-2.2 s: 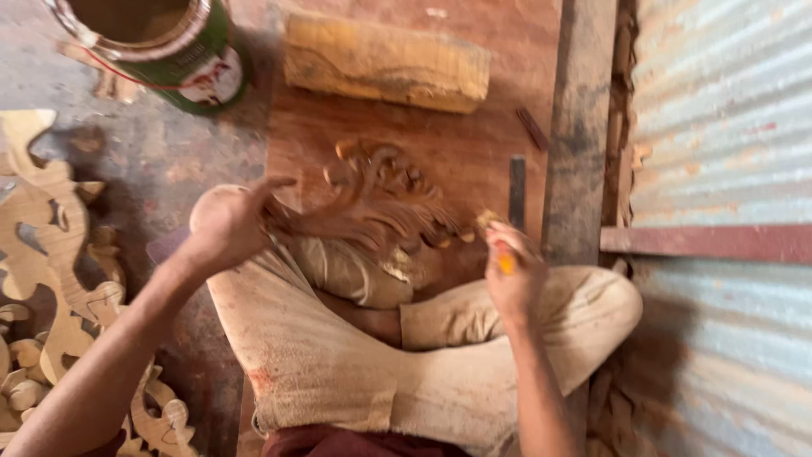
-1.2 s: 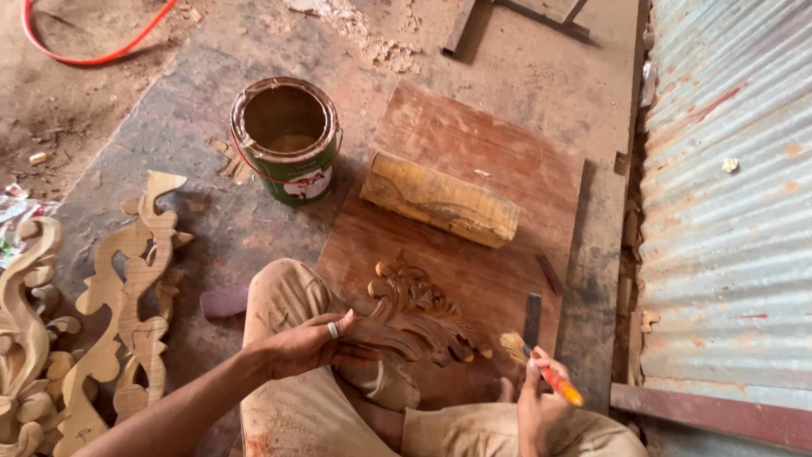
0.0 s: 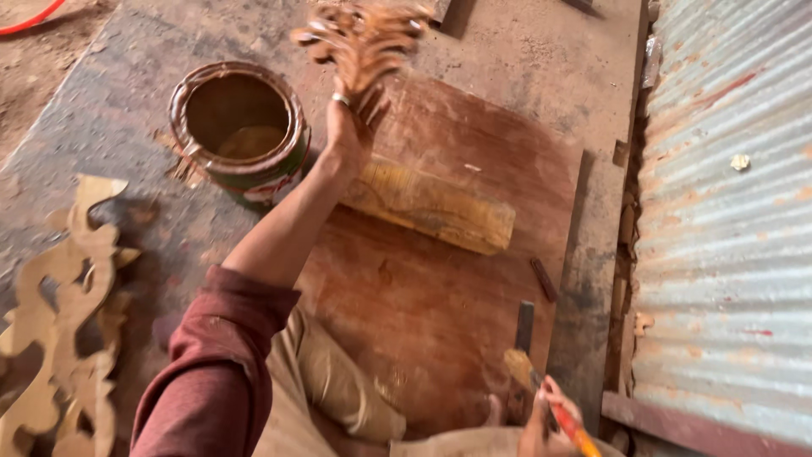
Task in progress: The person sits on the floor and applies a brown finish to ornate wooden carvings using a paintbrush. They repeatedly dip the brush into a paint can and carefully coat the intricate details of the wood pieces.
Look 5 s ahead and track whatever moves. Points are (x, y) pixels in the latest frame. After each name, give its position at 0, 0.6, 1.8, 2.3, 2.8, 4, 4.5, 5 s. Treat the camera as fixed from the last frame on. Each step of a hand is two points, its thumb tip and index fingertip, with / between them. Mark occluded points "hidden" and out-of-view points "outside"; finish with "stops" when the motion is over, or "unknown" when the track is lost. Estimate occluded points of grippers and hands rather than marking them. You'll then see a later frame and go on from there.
brown varnished leaf carving: (362, 41) (258, 45) stops
paintbrush with red-orange handle: (548, 400) (542, 392) (567, 325) (430, 240) (279, 189) (350, 183) (344, 194) (275, 195)
green paint can: (241, 133) (241, 133) (241, 133) (241, 133) (241, 133) (263, 197) (269, 189) (262, 192)
left hand: (332, 74)/(364, 69) (444, 203)/(464, 191) (88, 426)/(28, 422) outside outside (211, 259)/(149, 218) (224, 249)/(155, 209) (219, 252)/(147, 210)
right hand: (548, 373)/(556, 376) (539, 357)/(546, 362) (574, 350)/(575, 351) (376, 223)/(380, 223) (271, 203)/(278, 198) (386, 164)/(369, 161) (354, 184)/(349, 176) (260, 209)/(268, 195)

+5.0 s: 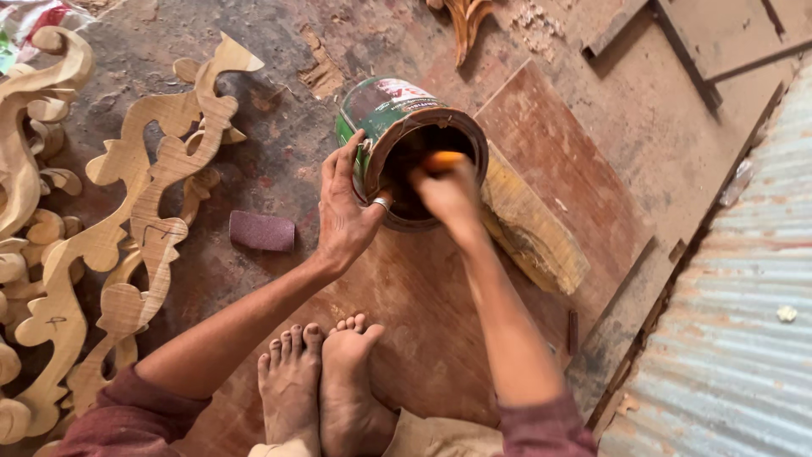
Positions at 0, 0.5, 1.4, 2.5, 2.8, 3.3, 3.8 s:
paintbrush with red-orange handle: (431, 165) (497, 204) (511, 237) (498, 277) (515, 226) (538, 257) (516, 259)
green paint can: (410, 150) (426, 154) (437, 151) (431, 132) (443, 135) (439, 130) (440, 126)
left hand: (383, 194)/(359, 129) (381, 171)/(357, 118) (400, 170)/(381, 116) (394, 153)/(364, 108) (401, 152)/(375, 107) (398, 147)/(369, 101) (395, 145)/(364, 100)
right hand: (414, 169)/(423, 161) (497, 199)/(498, 199) (507, 235)/(515, 231) (496, 298)/(499, 276) (537, 240)/(527, 224) (560, 268)/(550, 255) (504, 271)/(513, 257)

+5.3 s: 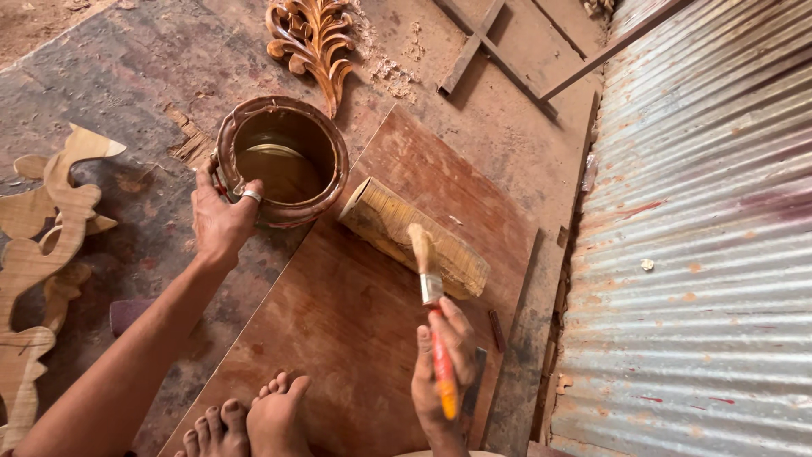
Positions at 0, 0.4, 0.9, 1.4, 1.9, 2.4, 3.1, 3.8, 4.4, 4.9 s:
paintbrush with red-orange handle: (434, 311) (454, 311) (442, 320) (510, 236) (434, 317) (416, 327) (417, 313) (417, 323) (391, 352) (393, 358)
green paint can: (280, 163) (273, 163) (254, 158) stops
long flat wooden scroll with curled tip: (19, 213) (19, 213) (19, 213) (19, 213) (24, 190) outside stops
long flat wooden scroll with pointed tip: (19, 345) (19, 345) (19, 345) (65, 215) (74, 265) (78, 234) (12, 363) stops
left hand: (258, 185)/(211, 157) (247, 171)/(203, 167) (115, 224)/(114, 202) (93, 293)/outside (104, 288)/(11, 244) (132, 295)/(56, 223) outside outside (215, 440)/(206, 419) (220, 439)/(210, 413)
right hand: (423, 329)/(432, 315) (452, 323)/(460, 307) (450, 333)/(454, 320) (532, 258)/(513, 238) (452, 327)/(441, 317) (437, 332)/(426, 322) (441, 319)/(429, 311) (435, 320)/(423, 315) (411, 357)/(399, 348) (413, 365)/(401, 356)

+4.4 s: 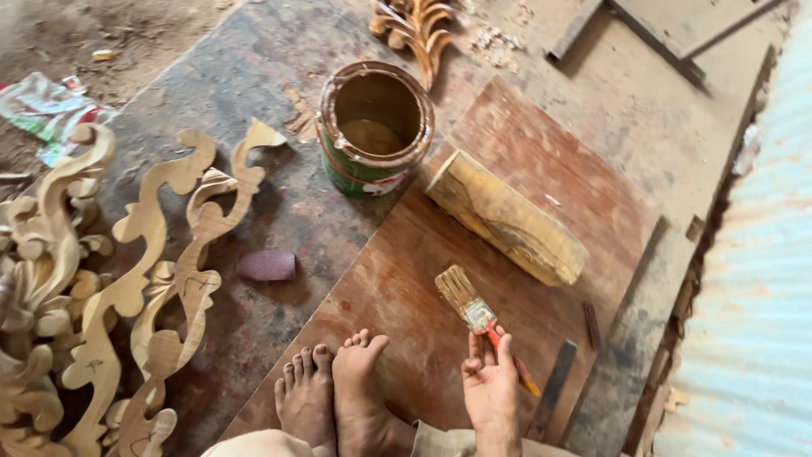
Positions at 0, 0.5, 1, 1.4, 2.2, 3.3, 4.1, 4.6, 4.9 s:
paintbrush with red-orange handle: (488, 330) (490, 336) (492, 343) (530, 361) (553, 355) (526, 318) (533, 342) (547, 333) (532, 337)
pale leaf-shaped wood carving: hidden hidden (145, 257) (408, 243) (408, 275) (422, 284) stops
left hand: (325, 372)/(319, 353) (328, 374)/(322, 349) (329, 370)/(321, 351) (385, 224)/(379, 211) (365, 252)/(367, 234) (385, 268)/(399, 249) (390, 272)/(402, 254) stops
right hand: (509, 338)/(496, 327) (510, 347)/(499, 336) (513, 353)/(500, 341) (553, 379)/(540, 363) (569, 376)/(571, 361) (519, 325)/(526, 319) (527, 343)/(532, 340) (546, 350)/(550, 348) (531, 348)/(536, 346)

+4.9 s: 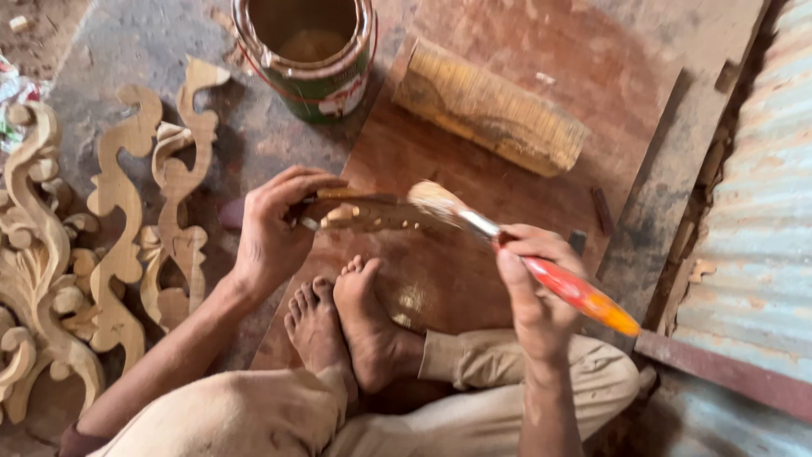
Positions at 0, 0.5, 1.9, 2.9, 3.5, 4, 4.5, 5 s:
paintbrush with red-orange handle: (505, 241) (538, 242) (466, 263) (484, 246) (480, 253) (495, 252) (490, 243) (521, 245)
pale leaf-shaped wood carving: (374, 209) (380, 210) (385, 229) (370, 223) (360, 193) (363, 203) (367, 203) (375, 200)
left hand: (332, 205)/(342, 184) (325, 204)/(334, 180) (353, 246)/(351, 199) (340, 223)/(337, 188) (324, 207)/(314, 171) (326, 223)/(321, 181) (332, 221)/(330, 187) (326, 217)/(328, 178)
right hand: (504, 254)/(511, 250) (541, 243)/(549, 242) (453, 266)/(461, 257) (482, 253)/(475, 244) (348, 267)/(346, 276) (452, 245)/(449, 251) (486, 226)/(489, 227) (520, 247)/(527, 246)

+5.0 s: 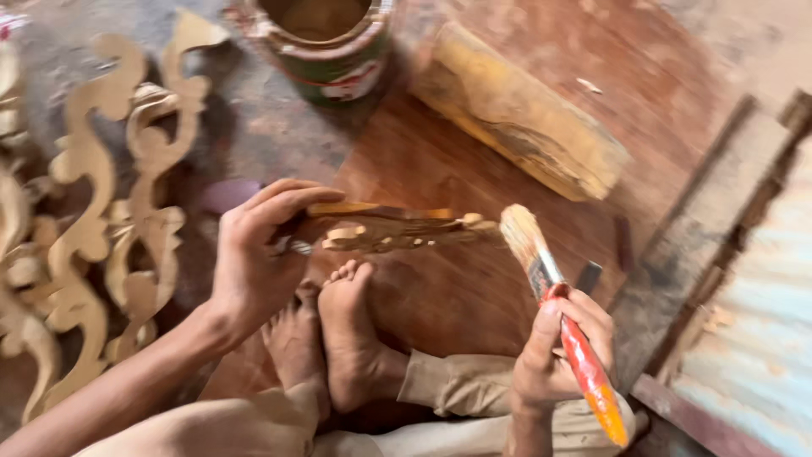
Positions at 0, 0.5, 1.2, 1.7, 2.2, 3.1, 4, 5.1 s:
paintbrush with red-orange handle: (556, 297) (491, 299) (514, 315) (492, 321) (559, 343) (516, 321) (454, 278) (477, 284)
pale leaf-shaped wood carving: (393, 226) (401, 246) (406, 251) (408, 248) (392, 224) (421, 198) (437, 213) (435, 202)
left hand: (334, 237)/(341, 195) (342, 253)/(349, 213) (352, 263)/(372, 223) (349, 269)/(366, 222) (363, 290)/(398, 265) (372, 271)/(380, 262) (333, 259)/(346, 242) (347, 261)/(355, 242)
right hand: (554, 301)/(562, 299) (489, 312)/(501, 308) (508, 319)/(518, 319) (479, 323)/(485, 319) (551, 350)/(561, 350) (519, 329)/(527, 322) (450, 278)/(459, 271) (475, 289)/(482, 285)

